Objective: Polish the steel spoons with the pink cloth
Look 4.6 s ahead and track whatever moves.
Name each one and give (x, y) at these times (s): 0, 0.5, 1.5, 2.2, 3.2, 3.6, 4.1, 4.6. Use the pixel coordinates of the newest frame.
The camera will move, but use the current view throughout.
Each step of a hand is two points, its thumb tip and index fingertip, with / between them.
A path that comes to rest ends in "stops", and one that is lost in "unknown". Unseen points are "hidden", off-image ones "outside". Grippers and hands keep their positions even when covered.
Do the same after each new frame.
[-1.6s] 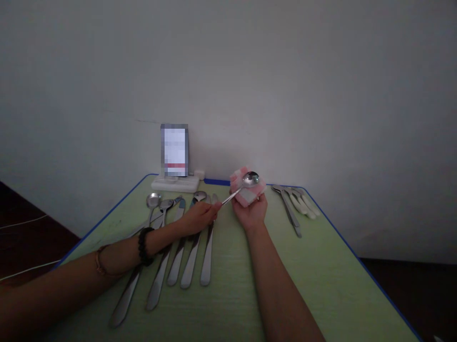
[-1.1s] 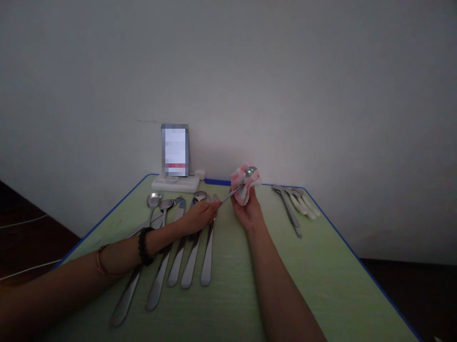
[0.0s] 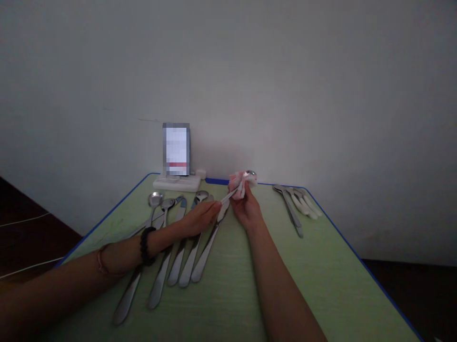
pink and white cloth: (239, 185) (242, 184) (226, 186) (243, 186) (228, 202) (233, 200) stops
round steel spoon: (234, 191) (232, 195) (239, 179) (236, 194) (238, 188) (274, 188) (286, 196) (285, 195)
left hand: (220, 203)/(213, 216) (225, 203)/(210, 216) (219, 200)/(216, 210) (222, 207)/(215, 219) (218, 203)/(215, 217) (222, 215)/(216, 229) stops
right hand: (245, 180)/(240, 180) (243, 180)/(238, 179) (225, 188)/(221, 192) (246, 180)/(242, 188) (233, 202)/(235, 201) (267, 190)/(260, 197) (288, 201)/(288, 199) (284, 198)/(286, 201)

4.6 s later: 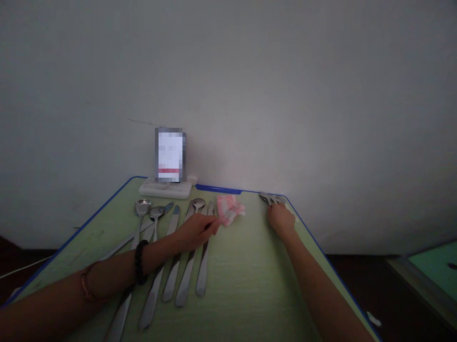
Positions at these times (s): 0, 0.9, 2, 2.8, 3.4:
pink and white cloth: (229, 209) (229, 209) (228, 205) (222, 199) (222, 199)
round steel spoon: (271, 203) (272, 205) (275, 215) stops
left hand: (219, 222)/(212, 235) (219, 221)/(211, 235) (189, 211)/(185, 212) (201, 227)/(198, 223) (193, 223)/(193, 220)
right hand: (270, 207)/(271, 209) (273, 207)/(274, 210) (220, 214)/(227, 210) (215, 205)/(223, 206) (214, 204)/(222, 205)

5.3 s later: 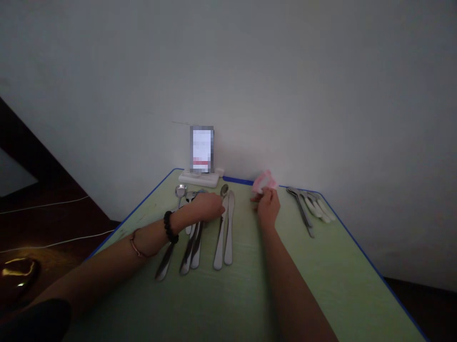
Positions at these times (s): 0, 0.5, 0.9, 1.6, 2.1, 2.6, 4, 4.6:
pink and white cloth: (264, 182) (272, 184) (274, 181) (264, 194) (265, 191) (262, 192) (256, 199) (255, 198)
round steel spoon: (221, 198) (243, 198) (246, 189) (244, 187) (246, 190) (248, 193) (249, 201) (248, 202)
left hand: (222, 206)/(214, 209) (240, 203)/(235, 214) (241, 195)/(238, 203) (241, 193)/(242, 198) (244, 195)/(244, 201) (246, 202)/(245, 212) (244, 208)/(242, 217) (244, 207)/(242, 216)
right hand: (267, 190)/(260, 188) (267, 190)/(271, 188) (272, 189)/(276, 191) (274, 188)/(269, 188) (279, 187)/(274, 181) (268, 186)/(264, 179) (259, 188)/(258, 188) (257, 194)/(257, 190)

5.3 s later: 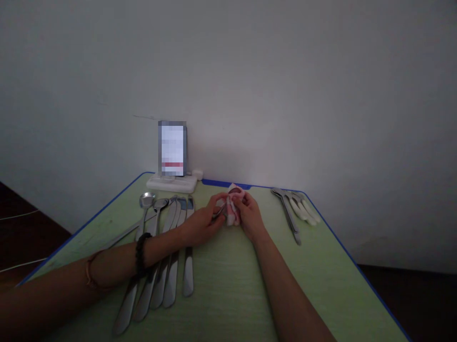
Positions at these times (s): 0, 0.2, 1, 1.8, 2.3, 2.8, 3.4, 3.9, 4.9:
left hand: (224, 217)/(228, 196) (224, 218)/(229, 195) (223, 221)/(229, 195) (222, 223)/(231, 201) (222, 223)/(230, 200) (221, 223)/(230, 201) (221, 223)/(230, 201) (222, 223)/(230, 203) (225, 220)/(227, 220)
right hand: (233, 197)/(234, 191) (234, 195)/(233, 191) (232, 196)/(233, 190) (233, 200)/(231, 190) (233, 200)/(231, 191) (231, 201)/(229, 191) (231, 201)/(229, 192) (238, 195)/(238, 190) (245, 190)/(244, 191)

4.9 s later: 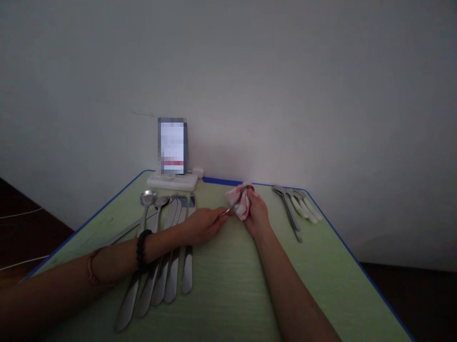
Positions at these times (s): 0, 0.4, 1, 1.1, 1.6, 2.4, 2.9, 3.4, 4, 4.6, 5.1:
pink and white cloth: (240, 199) (238, 201) (237, 202) (235, 202) (233, 202) (231, 202) (234, 202) (244, 197) (230, 204) (230, 204) (235, 197)
round steel spoon: (233, 206) (231, 206) (230, 206) (229, 206) (229, 205) (227, 203) (228, 203) (232, 204) (209, 208) (209, 209) (220, 207)
left hand: (226, 217)/(228, 217) (225, 218)/(228, 217) (224, 219)/(226, 216) (225, 219)/(225, 218) (227, 219)/(225, 220) (227, 214)/(226, 220) (226, 213)/(225, 218) (229, 219)/(233, 210) (222, 200)/(232, 201) (222, 201)/(231, 203) (227, 210)/(233, 209)
right hand: (246, 188)/(245, 189) (239, 192)/(240, 191) (239, 189)/(238, 191) (236, 191)/(236, 191) unknown

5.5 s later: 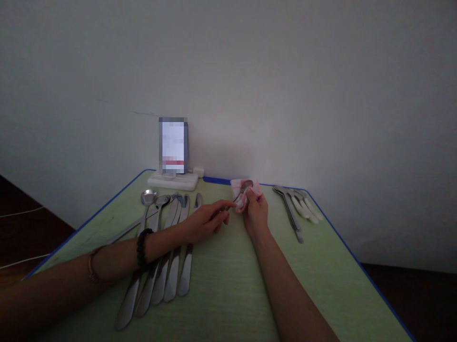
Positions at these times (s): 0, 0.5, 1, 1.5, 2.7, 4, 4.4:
pink and white cloth: (239, 195) (245, 192) (234, 197) (233, 197) (245, 192) (230, 192) (232, 193)
left hand: (227, 212)/(236, 207) (227, 213)/(233, 211) (228, 215)/(228, 224) (227, 216)/(228, 223) (226, 211)/(228, 220) unknown

